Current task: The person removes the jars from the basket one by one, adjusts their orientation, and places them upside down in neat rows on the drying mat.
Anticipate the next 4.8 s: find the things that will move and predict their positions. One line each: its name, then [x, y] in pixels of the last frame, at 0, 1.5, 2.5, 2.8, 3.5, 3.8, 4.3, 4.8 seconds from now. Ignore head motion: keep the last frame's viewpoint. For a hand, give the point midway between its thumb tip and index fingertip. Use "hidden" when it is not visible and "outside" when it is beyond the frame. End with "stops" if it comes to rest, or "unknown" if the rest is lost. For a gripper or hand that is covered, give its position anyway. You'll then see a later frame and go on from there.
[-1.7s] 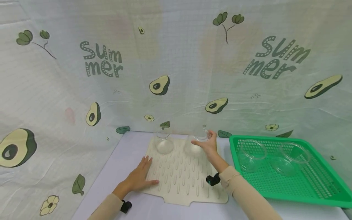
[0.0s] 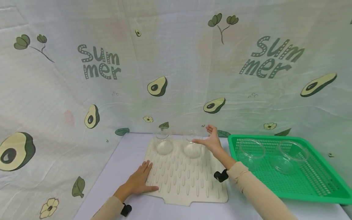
right hand: [203, 133] [287, 121] [316, 143] [313, 146] unknown

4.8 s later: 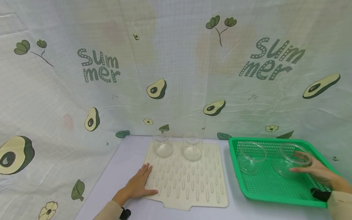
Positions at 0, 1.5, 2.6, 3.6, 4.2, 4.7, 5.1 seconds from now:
clear plastic jar: [291, 159] [303, 153] [297, 145] [264, 144] [245, 146] [231, 151] [219, 156]
right hand: [300, 160] [308, 150] [302, 143] [270, 146] [249, 148] [235, 154] [223, 161]

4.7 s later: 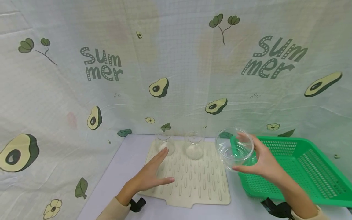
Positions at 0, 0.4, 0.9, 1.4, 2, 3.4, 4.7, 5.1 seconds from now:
clear plastic jar: [234, 149] [223, 154] [213, 157] [206, 161] [204, 162] [203, 154] stops
left hand: [171, 165] [183, 161] [198, 158] [209, 159] [210, 161] [200, 156] stops
right hand: [238, 152] [226, 159] [218, 161] [212, 164] [210, 164] [223, 157] [218, 153] [218, 152]

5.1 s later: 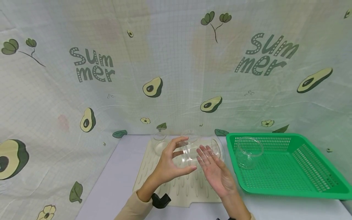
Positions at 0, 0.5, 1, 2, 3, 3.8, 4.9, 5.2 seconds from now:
clear plastic jar: [199, 152] [200, 153] [203, 152] [188, 149] [174, 154] [166, 160] [159, 167] [157, 167]
left hand: [193, 154] [188, 158] [167, 159] [147, 170] [147, 180] [149, 183] stops
right hand: [213, 151] [214, 151] [215, 149] [199, 149] [179, 151] [170, 155] [159, 163] [158, 165]

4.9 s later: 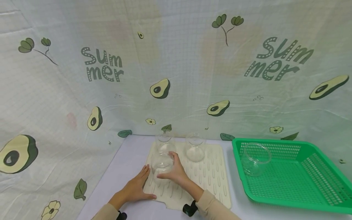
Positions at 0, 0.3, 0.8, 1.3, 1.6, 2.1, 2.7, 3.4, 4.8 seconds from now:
right hand: [164, 165] [162, 166] [163, 166] [169, 157] [175, 148] [191, 134] [215, 127] [243, 127] [268, 149]

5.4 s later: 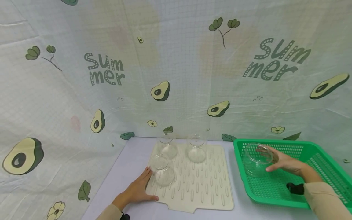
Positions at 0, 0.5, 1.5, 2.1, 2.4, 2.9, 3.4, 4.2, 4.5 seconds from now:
clear plastic jar: [258, 161] [259, 161] [267, 156] [273, 150] [276, 148] [266, 148] [245, 151] [226, 153] [217, 153]
right hand: [268, 157] [264, 160] [270, 154] [277, 146] [279, 144] [270, 145] [249, 148] [228, 155] [223, 156]

